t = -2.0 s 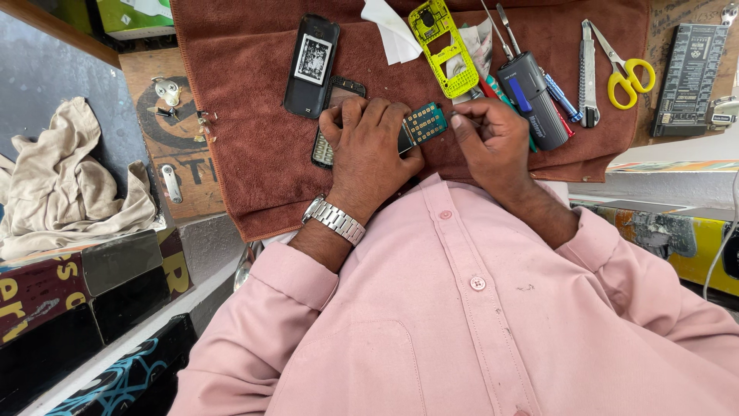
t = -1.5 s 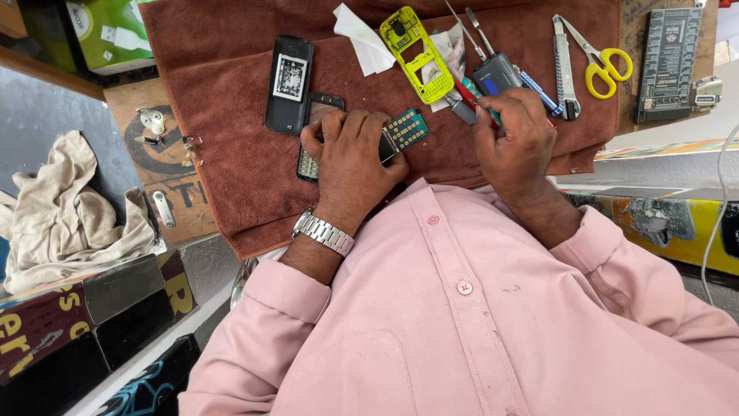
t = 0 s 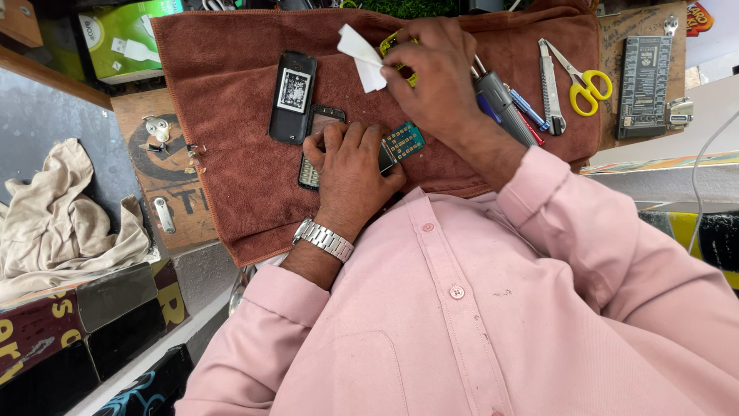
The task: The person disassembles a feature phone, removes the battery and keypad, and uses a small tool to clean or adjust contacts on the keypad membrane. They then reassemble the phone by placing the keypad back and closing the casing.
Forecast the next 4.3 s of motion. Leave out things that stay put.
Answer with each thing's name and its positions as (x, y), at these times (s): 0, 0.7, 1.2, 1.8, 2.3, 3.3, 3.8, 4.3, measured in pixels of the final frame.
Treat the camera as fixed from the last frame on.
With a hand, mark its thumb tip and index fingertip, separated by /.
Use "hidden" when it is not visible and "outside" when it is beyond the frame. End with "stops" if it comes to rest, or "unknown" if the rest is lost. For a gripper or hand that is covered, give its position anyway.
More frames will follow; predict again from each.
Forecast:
clean white tissue: (364, 58) (402, 153) (399, 137) (436, 157) outside stops
stained crumpled tissue: (442, 70) (442, 70) (442, 70) (442, 70) (442, 70) (392, 100) (385, 103) (385, 103)
right hand: (384, 73)/(391, 67) (406, 164)/(403, 152) (408, 146)/(401, 134) (445, 154)/(441, 144) (471, 62)/(464, 52) (395, 67)/(400, 57) unknown

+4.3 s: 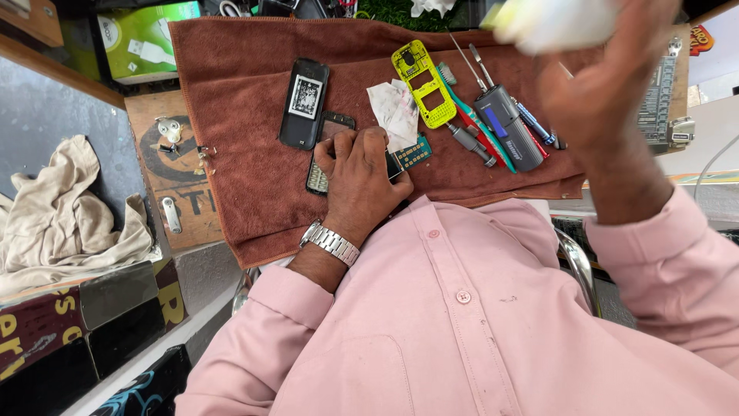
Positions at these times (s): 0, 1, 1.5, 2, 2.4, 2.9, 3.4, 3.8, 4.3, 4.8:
stained crumpled tissue: (394, 112) (394, 112) (394, 112) (394, 112) (388, 113) (403, 115) (426, 154) (419, 146) (410, 152) (404, 144)
white squeeze bottle with yellow nozzle: (557, 23) (481, 121) hidden hidden hidden hidden hidden hidden hidden hidden
right hand: (552, 64)/(560, 27) (499, 134)/(485, 108) unknown

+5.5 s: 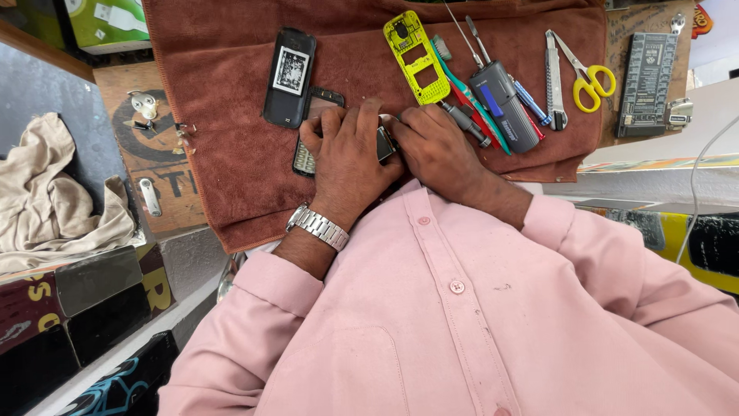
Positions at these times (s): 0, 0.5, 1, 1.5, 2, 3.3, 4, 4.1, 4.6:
stained crumpled tissue: (386, 119) (417, 131) (399, 115) (400, 144) (417, 117) (416, 117) (412, 136) (418, 129) (420, 130)
left hand: (393, 157)/(379, 104) (391, 159)/(379, 106) (391, 158)/(380, 107) (392, 155)/(378, 106) (392, 159)/(380, 106) (390, 157)/(384, 119) stops
right hand: (403, 143)/(391, 125) (422, 152)/(414, 133) (410, 141)/(401, 117) (413, 164)/(399, 142) (423, 142)/(416, 118) (427, 143)/(418, 121) (424, 157)/(413, 138) (424, 151)/(416, 135) (427, 149)/(420, 134)

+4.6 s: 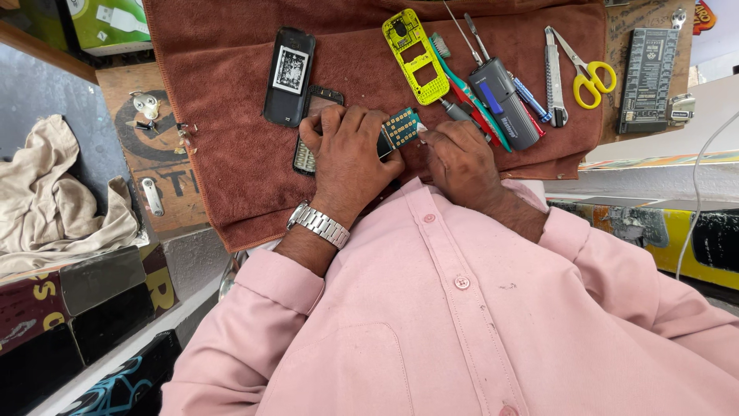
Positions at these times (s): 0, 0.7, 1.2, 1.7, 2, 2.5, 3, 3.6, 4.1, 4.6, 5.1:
stained crumpled tissue: (421, 128) (416, 132) (421, 118) (423, 130) (417, 128) (410, 130) (406, 130) (410, 133) (416, 126) (413, 121) (411, 117)
left hand: (392, 154)/(384, 117) (392, 156)/(384, 120) (390, 156)/(384, 120) (391, 155)/(383, 121) (392, 155)/(385, 121) (392, 154)/(384, 120) (393, 154)/(385, 121) (392, 153)/(384, 121) (392, 153)/(383, 120) (392, 154)/(381, 112) (392, 157)/(378, 103)
right hand: (429, 147)/(422, 132) (425, 153)/(415, 138) (431, 145)/(421, 123) (429, 147)/(420, 132) (428, 141)/(421, 128) (421, 147)/(411, 131) (421, 149)/(409, 134) (423, 152)/(408, 133) (426, 151)/(414, 129) (407, 146)/(395, 119) (428, 149)/(414, 123)

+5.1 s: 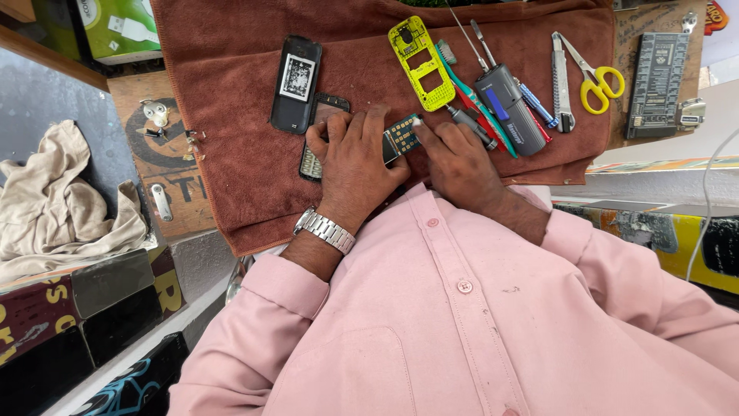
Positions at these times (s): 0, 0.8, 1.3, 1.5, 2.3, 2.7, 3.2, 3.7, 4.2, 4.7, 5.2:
stained crumpled tissue: (416, 121) (422, 142) (536, 45) (533, 63) stops
white keypad membrane: hidden hidden hidden hidden outside (358, 90) (425, 124) (448, 118) (413, 145) stops
phone circuit board with screen: (393, 142) (395, 139) (405, 142) (374, 139) (395, 149) (395, 149) (395, 149) (400, 141) (394, 146) stops
left hand: (397, 160)/(383, 107) (397, 159)/(386, 107) (410, 163)/(397, 129) (377, 149)/(356, 117) outside (351, 129)/(348, 125) (416, 157)/(418, 155) (406, 179)/(385, 124) (394, 169)/(390, 126) (401, 166)/(396, 131) (401, 163)/(395, 132)
right hand: (433, 152)/(419, 126) (436, 164)/(420, 143) (543, 63)/(542, 51) (506, 73)/(517, 45) (461, 152)/(470, 129) (466, 156)/(458, 138) (446, 148)/(438, 148) (462, 129)/(462, 132) (434, 145)/(434, 152) (428, 141)/(431, 148) (428, 141)/(432, 147)

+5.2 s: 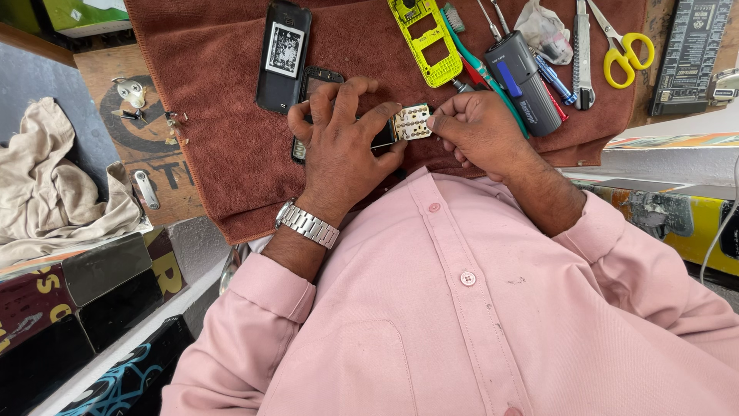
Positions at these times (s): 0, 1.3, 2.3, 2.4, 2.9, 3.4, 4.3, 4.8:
left hand: (401, 146)/(394, 113) (401, 145)/(395, 114) (402, 144)/(396, 112) (402, 144)/(396, 113) (402, 145)/(397, 114) (402, 145)/(397, 112) (402, 144)/(395, 111) (329, 97)/(299, 70)
right hand: (430, 121)/(434, 128) (431, 122)/(435, 127) (431, 124)/(437, 127) (432, 124)/(437, 127) (431, 122)/(437, 126) (430, 122)/(438, 125) (429, 138)/(423, 115) (436, 137)/(435, 110)

